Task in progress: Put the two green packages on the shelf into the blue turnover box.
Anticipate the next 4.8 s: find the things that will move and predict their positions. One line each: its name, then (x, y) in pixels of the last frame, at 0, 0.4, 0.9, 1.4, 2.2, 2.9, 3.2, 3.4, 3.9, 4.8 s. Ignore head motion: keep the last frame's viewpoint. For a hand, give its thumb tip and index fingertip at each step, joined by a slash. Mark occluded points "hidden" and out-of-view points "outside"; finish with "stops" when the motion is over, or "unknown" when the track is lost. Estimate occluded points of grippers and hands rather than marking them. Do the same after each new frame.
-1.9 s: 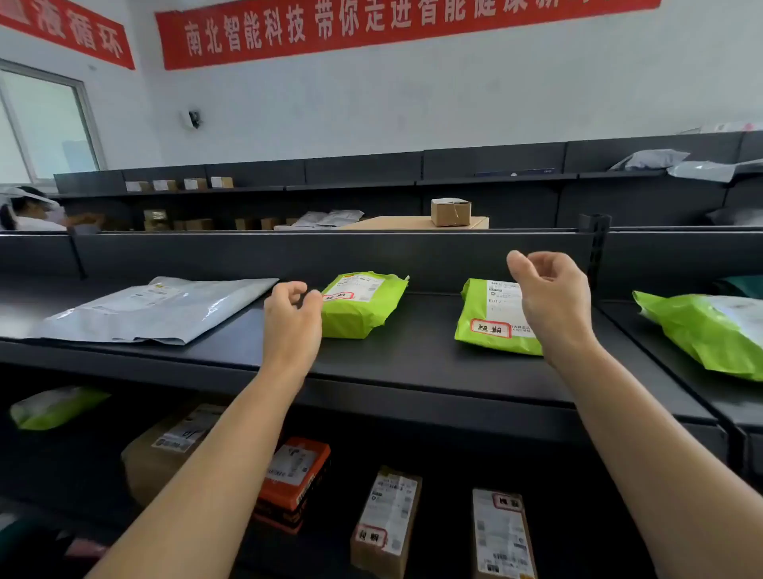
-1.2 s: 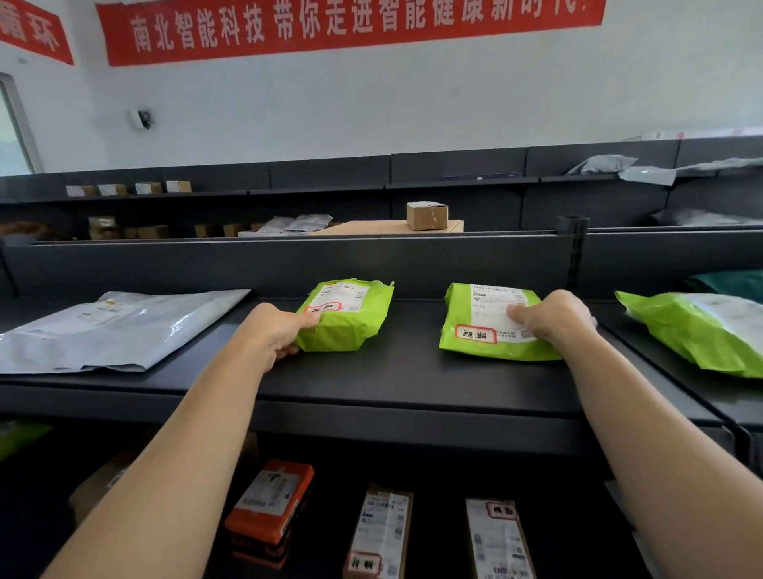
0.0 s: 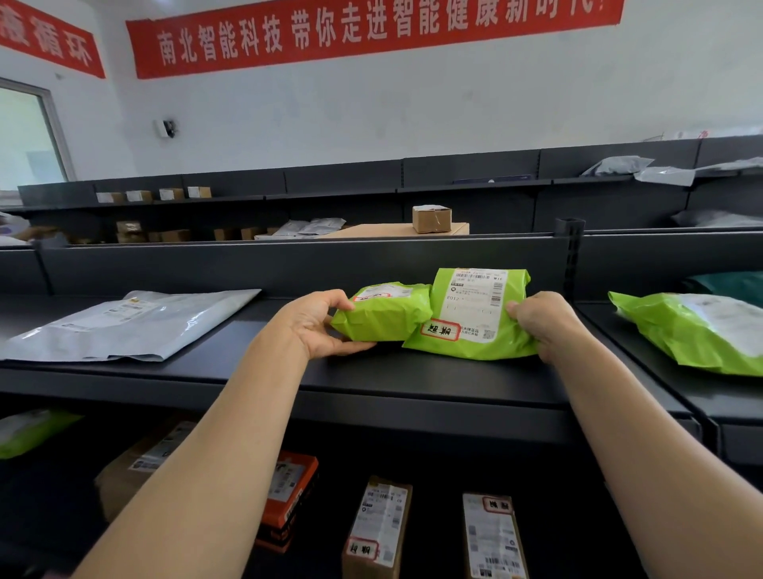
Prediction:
green plastic mailer package: (384, 312) (381, 289) (452, 271) outside hidden hidden hidden hidden hidden hidden
green plastic mailer package: (475, 313) (487, 296) (590, 294) outside hidden hidden hidden hidden hidden hidden
left hand: (356, 313)/(352, 305) (348, 315)/(358, 305) (410, 325)/(427, 291) (662, 392)/(701, 335) unknown
right hand: (509, 307)/(509, 310) (534, 288)/(531, 288) (644, 293)/(656, 284) outside unknown

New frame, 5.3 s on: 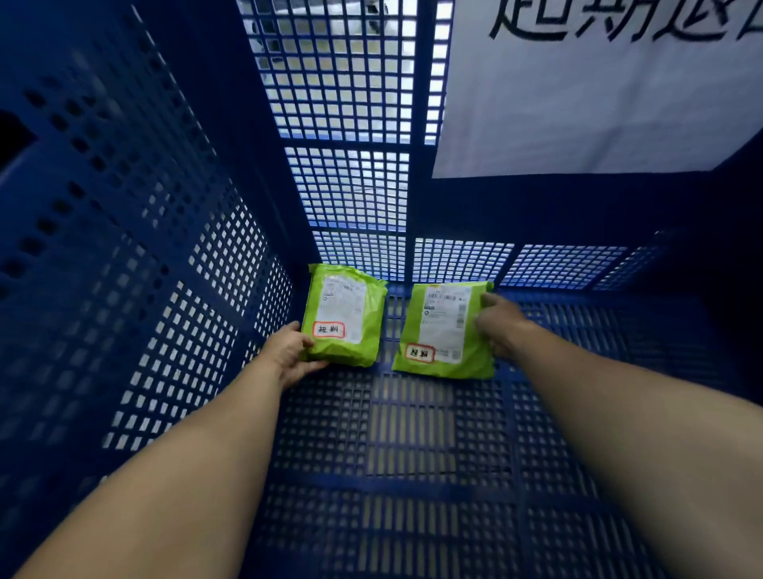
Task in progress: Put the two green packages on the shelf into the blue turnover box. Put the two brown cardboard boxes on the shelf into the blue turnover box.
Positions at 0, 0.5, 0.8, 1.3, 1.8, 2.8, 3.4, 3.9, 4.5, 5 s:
left hand: (311, 348)/(299, 324) (317, 353)/(323, 332) (328, 356)/(322, 336) (336, 349)/(331, 333) (391, 360)/(409, 352) (394, 219)/(410, 225) unknown
right hand: (479, 322)/(477, 296) (446, 358)/(446, 339) (464, 397)/(459, 351) (465, 381)/(462, 351) (465, 386)/(479, 349) (423, 113)/(409, 149) unknown

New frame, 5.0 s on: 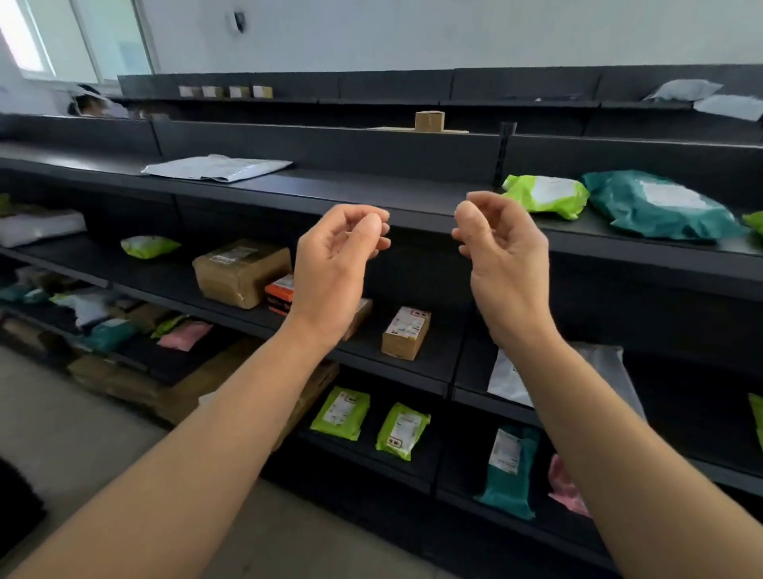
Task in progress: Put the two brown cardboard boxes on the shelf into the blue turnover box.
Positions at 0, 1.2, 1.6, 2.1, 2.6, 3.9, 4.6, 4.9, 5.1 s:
small brown cardboard box: (359, 316) (359, 316) (359, 316) (348, 312) (355, 300) outside outside hidden hidden
small brown cardboard box: (407, 332) (407, 332) (407, 332) (409, 333) (409, 322) outside hidden hidden hidden
left hand: (371, 218)/(388, 216) (329, 298)/(310, 280) (340, 320)/(320, 290) (349, 325)/(329, 297) (352, 315)/(330, 286) outside outside unknown
right hand: (463, 202)/(463, 195) (369, 299)/(401, 294) (377, 315)/(420, 312) (379, 330)/(425, 325) (379, 323)/(425, 318) outside unknown

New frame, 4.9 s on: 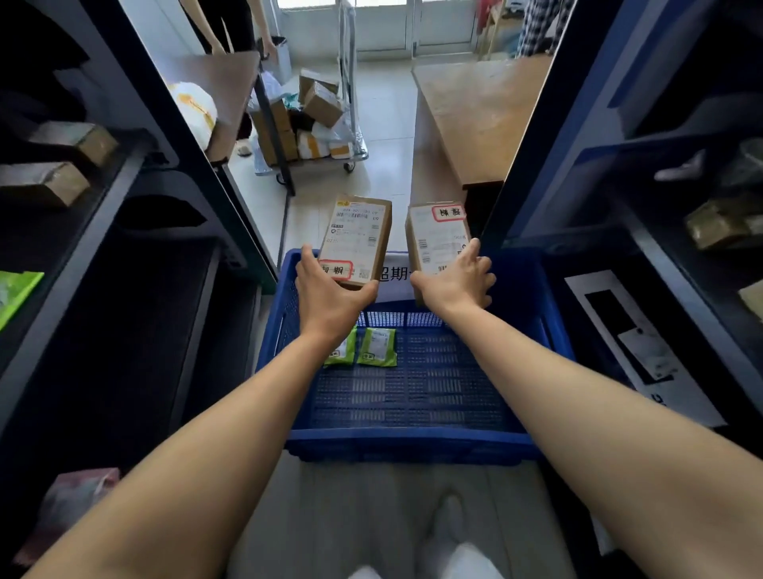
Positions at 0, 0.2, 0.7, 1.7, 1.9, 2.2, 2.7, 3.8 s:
small brown cardboard box: (354, 241) (361, 240) (349, 305) (340, 371) (339, 376) (338, 381) (341, 380) (325, 352)
small brown cardboard box: (438, 241) (428, 238) (393, 303) (372, 364) (369, 375) (366, 378) (364, 384) (341, 354)
left hand: (379, 281)/(313, 242) (382, 274)/(322, 242) (363, 325)/(323, 306) (349, 382)/(323, 371) (348, 390)/(323, 378) (347, 397)/(325, 386) (350, 399)/(328, 386) (310, 255)/(308, 254)
right hand: (410, 272)/(475, 239) (406, 269)/(459, 238) (380, 322)/(416, 302) (362, 376)/(387, 362) (357, 388)/(382, 372) (354, 391)/(377, 375) (362, 391)/(380, 372) (334, 245)/(335, 248)

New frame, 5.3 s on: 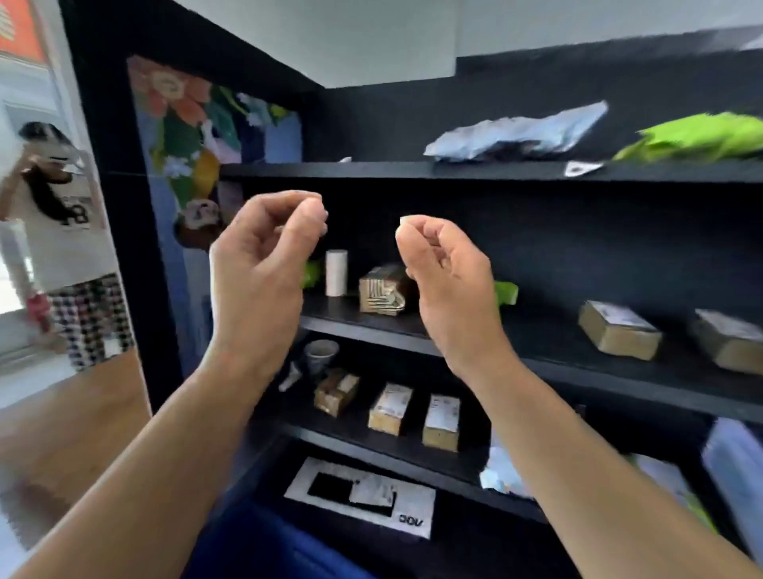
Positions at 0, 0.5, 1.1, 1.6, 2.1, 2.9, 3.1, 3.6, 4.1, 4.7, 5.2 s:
small brown cardboard box: (620, 328) (620, 328) (620, 328) (620, 328) (618, 325) (605, 295) (560, 302) (333, 403) (98, 531) outside outside
small brown cardboard box: (730, 340) (730, 340) (730, 340) (730, 340) (738, 342) (670, 292) (606, 292) (386, 344) (210, 430) (152, 527) outside
left hand: (315, 199)/(326, 201) (682, 254)/(694, 256) (735, 302)/(694, 292) (684, 326)/(606, 301) (669, 332)/(593, 320) (657, 322)/(591, 312) (610, 330)/(546, 322) (390, 418)/(283, 448) (181, 516)/outside outside outside
right hand: (400, 228)/(392, 225) outside outside (742, 318)/outside (721, 330)/outside (672, 317)/(713, 304) (614, 319)/(642, 302) (387, 389)/(414, 342) (198, 485)/(252, 419) (146, 566)/(185, 500) outside

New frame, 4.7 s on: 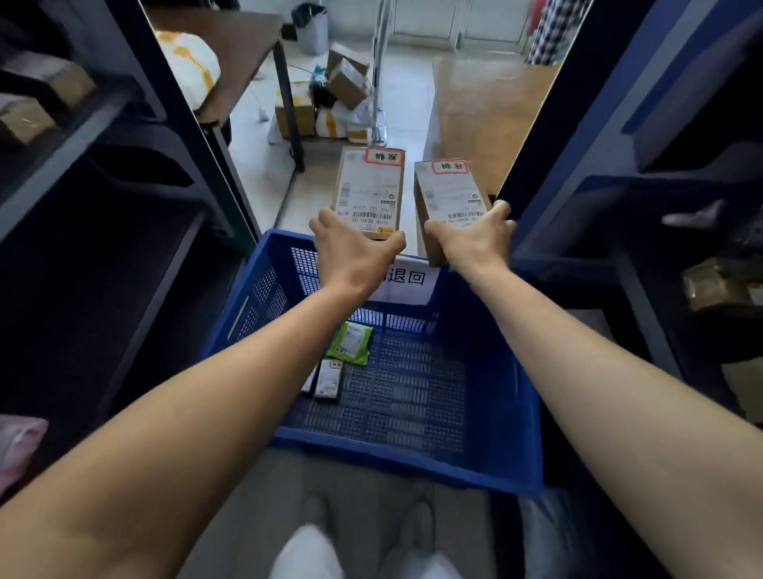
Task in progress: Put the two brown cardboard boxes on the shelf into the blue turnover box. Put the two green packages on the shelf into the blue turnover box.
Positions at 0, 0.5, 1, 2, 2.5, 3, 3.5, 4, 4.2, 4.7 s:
small brown cardboard box: (370, 192) (369, 288) (371, 328) (378, 347) (379, 346) (379, 346) (379, 346) (379, 346) hidden hidden
small brown cardboard box: (451, 201) (420, 292) (410, 333) (400, 349) (400, 351) (400, 351) (400, 351) (400, 351) hidden hidden
left hand: (403, 230)/(343, 209) (386, 311)/(346, 294) (383, 341)/(357, 331) (388, 362)/(366, 349) (381, 337)/(370, 327) (374, 274)/(370, 272) outside unknown
right hand: (426, 221)/(485, 208) (403, 305)/(444, 298) (398, 341)/(425, 340) (390, 360)/(410, 360) (396, 336)/(404, 336) (383, 277)/(384, 279) outside unknown

